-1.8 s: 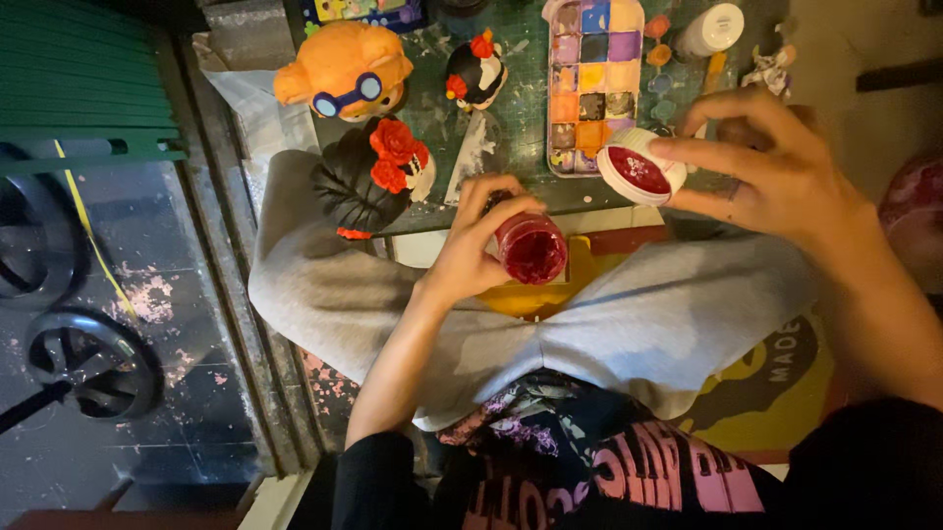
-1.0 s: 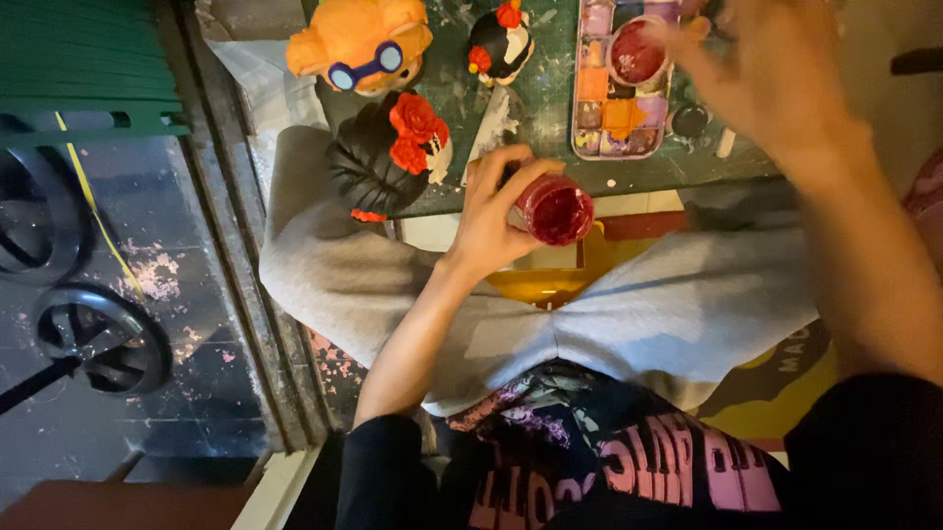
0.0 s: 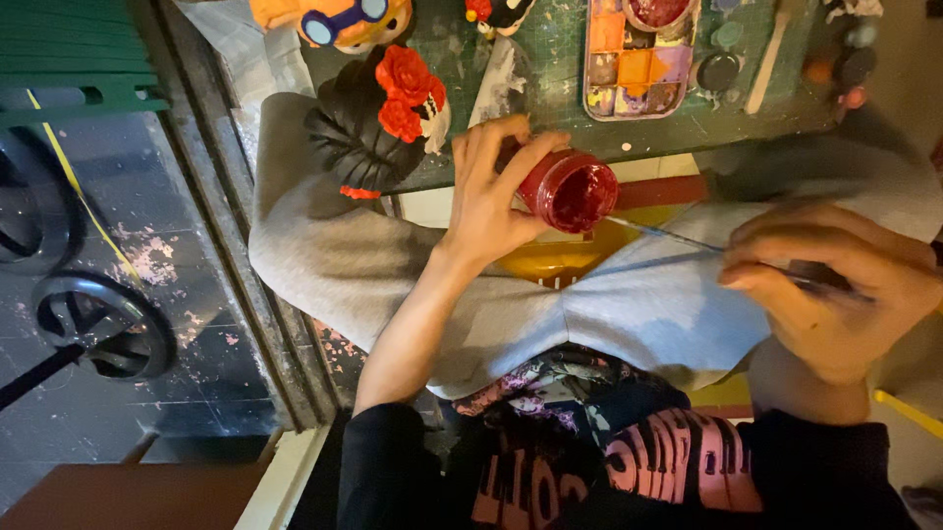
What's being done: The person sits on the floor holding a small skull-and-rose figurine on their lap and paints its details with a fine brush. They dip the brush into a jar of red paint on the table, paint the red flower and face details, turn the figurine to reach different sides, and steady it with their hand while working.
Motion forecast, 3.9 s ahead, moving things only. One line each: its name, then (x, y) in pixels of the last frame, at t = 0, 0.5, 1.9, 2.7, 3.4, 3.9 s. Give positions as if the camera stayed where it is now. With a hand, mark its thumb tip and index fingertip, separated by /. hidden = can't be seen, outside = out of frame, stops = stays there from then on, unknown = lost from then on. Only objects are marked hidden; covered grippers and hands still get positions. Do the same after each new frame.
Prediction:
fine blue paintbrush: (737, 256) (672, 249) (756, 225) (657, 234) (632, 215) (672, 205)
right hand: (706, 263)/(740, 247) (685, 257)/(686, 243) (835, 228)/(811, 234) (667, 234)/(679, 231) (613, 201)/(624, 198) (702, 208)/(703, 207)

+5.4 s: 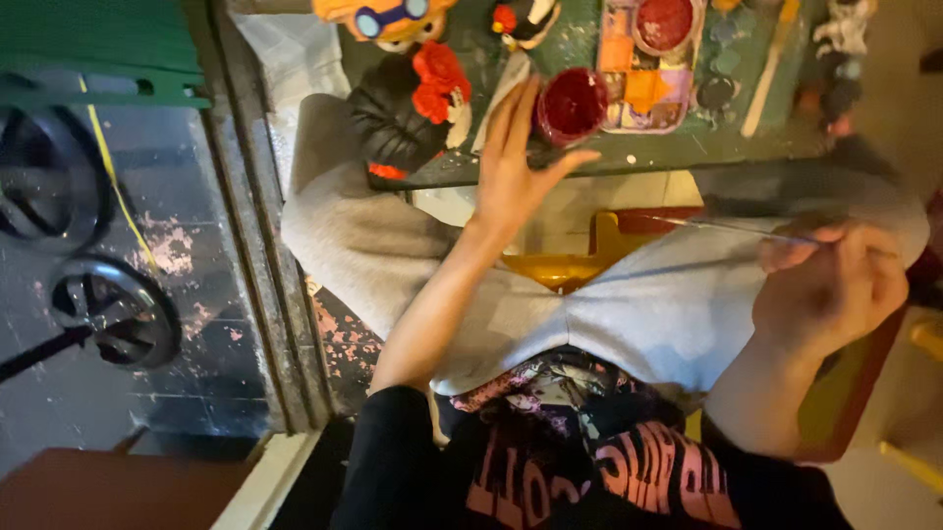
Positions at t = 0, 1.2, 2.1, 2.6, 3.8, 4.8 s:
fine blue paintbrush: (751, 231) (718, 224) outside outside outside outside
large skull figurine with black hair and red roses: (408, 110) (425, 131) (570, 384) (571, 400) (572, 404) (569, 409)
left hand: (589, 149)/(533, 75) (456, 161)/(382, 88) (577, 438)/(531, 388) (580, 447)/(534, 409) (582, 460)/(541, 416) (579, 463)/(540, 423)
right hand: (856, 252)/(855, 266) (829, 269)/(829, 260) outside outside outside outside

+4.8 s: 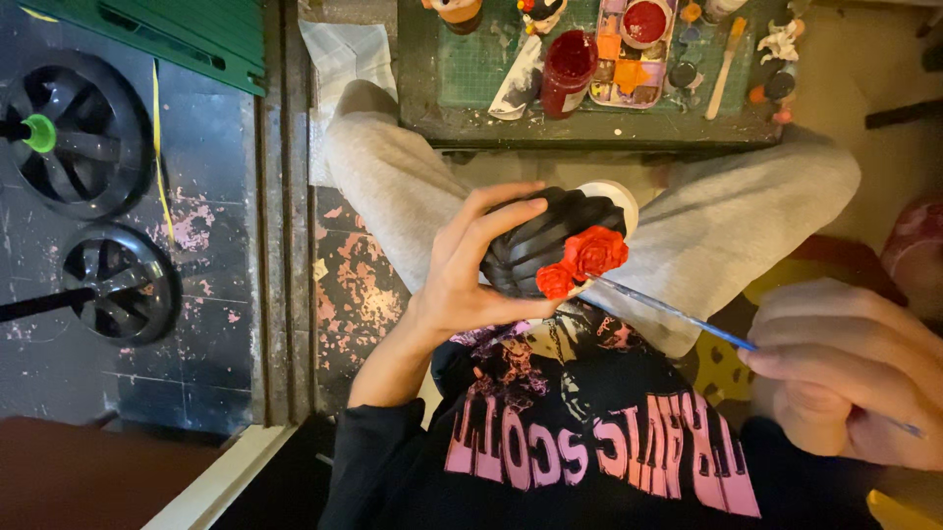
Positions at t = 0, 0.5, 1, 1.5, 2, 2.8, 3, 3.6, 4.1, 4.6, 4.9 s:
fine blue paintbrush: (741, 343) (743, 347) (734, 363) (742, 338) (677, 189) (614, 44) (597, 43) (594, 48) (593, 53) (653, 96) (684, 214)
large skull figurine with black hair and red roses: (557, 241) (557, 240) (557, 243) (559, 243) (540, 224) (539, 168) (537, 171) (531, 172) (531, 170) (530, 172) (537, 179)
left hand: (562, 292)/(535, 203) (561, 296)/(534, 203) (556, 293)/(530, 203) (557, 293)/(532, 206) (546, 270)/(510, 185) (535, 205)/(522, 134) (537, 206)/(520, 136) (535, 206)/(517, 141) (538, 202)/(520, 138) (534, 206)/(516, 142) (532, 218)/(522, 145)
right hand: (797, 363)/(775, 346) (759, 391)/(762, 355) (760, 391)/(762, 358) (763, 371)/(763, 346) (799, 193)/(795, 188) (610, 48)/(613, 31) (604, 51)/(608, 38) (602, 51)/(610, 43) (596, 56)/(603, 49) (675, 99)/(677, 94) (706, 201)/(705, 190)

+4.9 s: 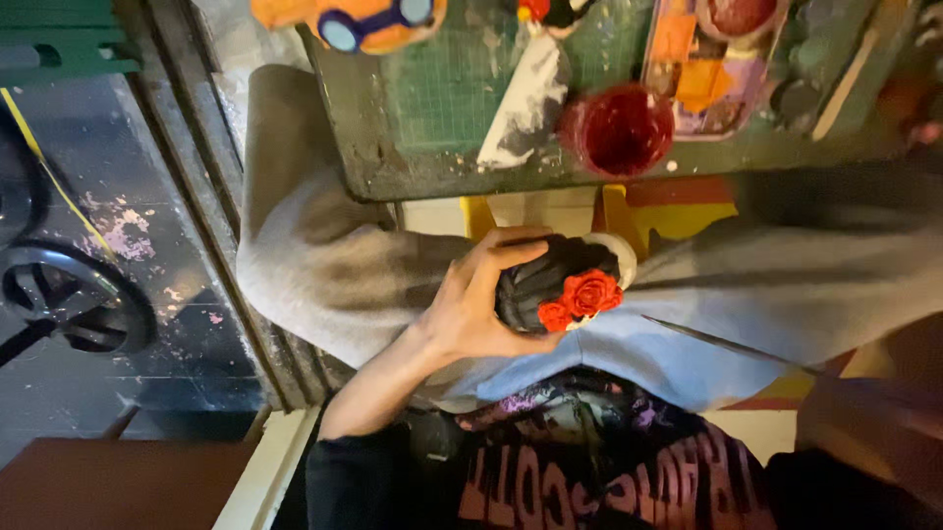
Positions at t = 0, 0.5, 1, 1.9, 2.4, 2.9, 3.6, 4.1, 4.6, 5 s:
fine blue paintbrush: (781, 361) (732, 388) (729, 400) (713, 438) (715, 424) (703, 428) (717, 413) (712, 415) (733, 403) (731, 411)
left hand: (557, 327)/(537, 244) (561, 340)/(545, 256) (559, 344)/(543, 262) (556, 341)/(538, 264) (557, 340)/(538, 266) (558, 341)/(539, 267) (553, 344)/(535, 264) (559, 335)/(535, 261) (560, 331)/(528, 262) (564, 335)/(521, 257)
right hand: (818, 349)/(818, 331) (768, 409)/(766, 395) (753, 435)/(749, 411) (758, 452)/(755, 427) (750, 441)/(757, 427) (734, 449)/(744, 428) (729, 445)/(739, 428) (755, 435)/(748, 421) (763, 430)/(758, 417) (760, 441)/(759, 429)

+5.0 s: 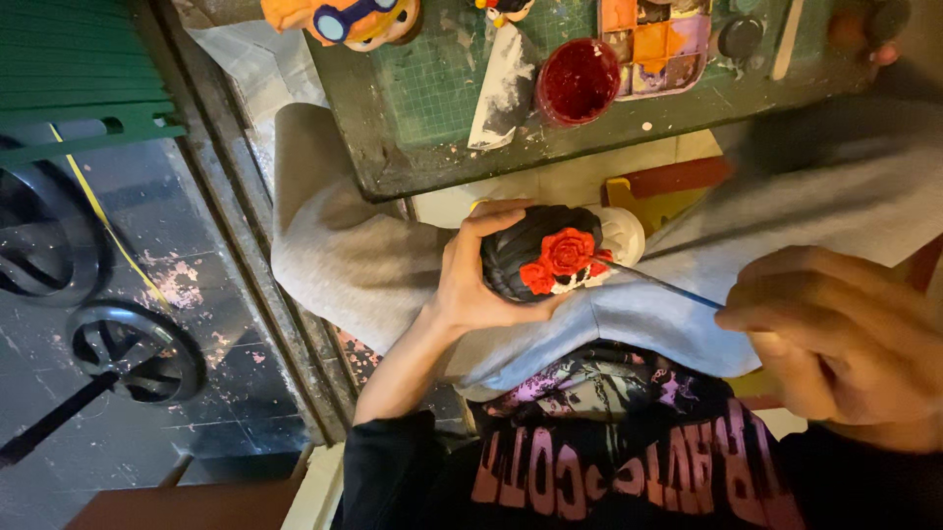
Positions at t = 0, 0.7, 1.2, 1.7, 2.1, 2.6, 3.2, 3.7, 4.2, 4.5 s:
fine blue paintbrush: (715, 305) (686, 328) (680, 335) (687, 344) (697, 331) (705, 316) (692, 106) (608, 78) (600, 77) (661, 85)
large skull figurine with black hair and red roses: (554, 253) (554, 252) (553, 252) (553, 253) (552, 253) (551, 250) (545, 244) stops
right hand: (746, 326)/(743, 316) (717, 340)/(713, 327) (709, 358)/(712, 333) (710, 343)/(710, 330) (721, 339)/(720, 332) (734, 316)/(734, 308) (700, 109)/(715, 96) (609, 77)/(634, 68) (597, 79)/(617, 68) (667, 103)/(690, 94)

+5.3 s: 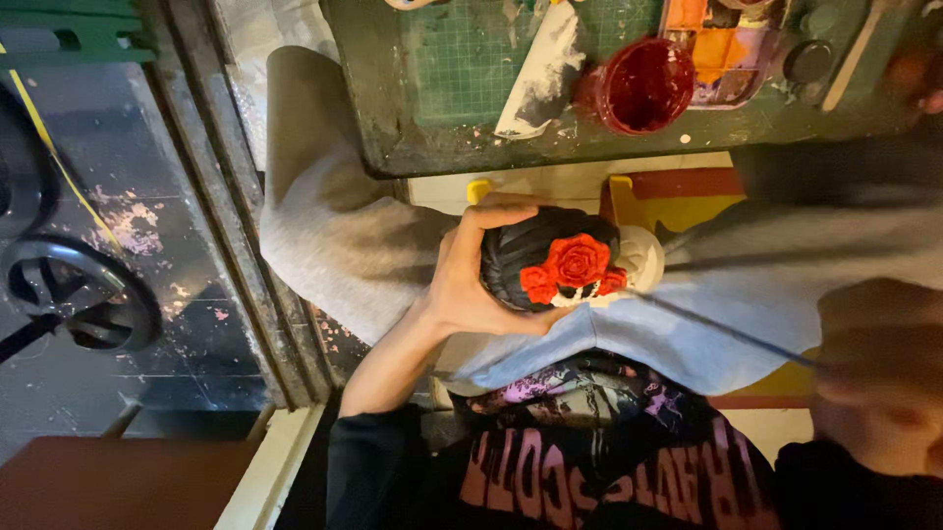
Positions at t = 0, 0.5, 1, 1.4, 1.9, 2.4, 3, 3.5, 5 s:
fine blue paintbrush: (781, 352) (766, 360) (755, 352) (746, 344) (754, 321) (740, 355) (714, 356) (711, 348) (679, 360)
right hand: (797, 364)/(807, 353) (802, 375)/(802, 359) (797, 363)/(794, 352) (772, 376)/(764, 355) (786, 348)/(774, 337) (757, 378)/(758, 362) (729, 402)/(733, 375) (727, 386)/(733, 355) (683, 403)/(695, 370)

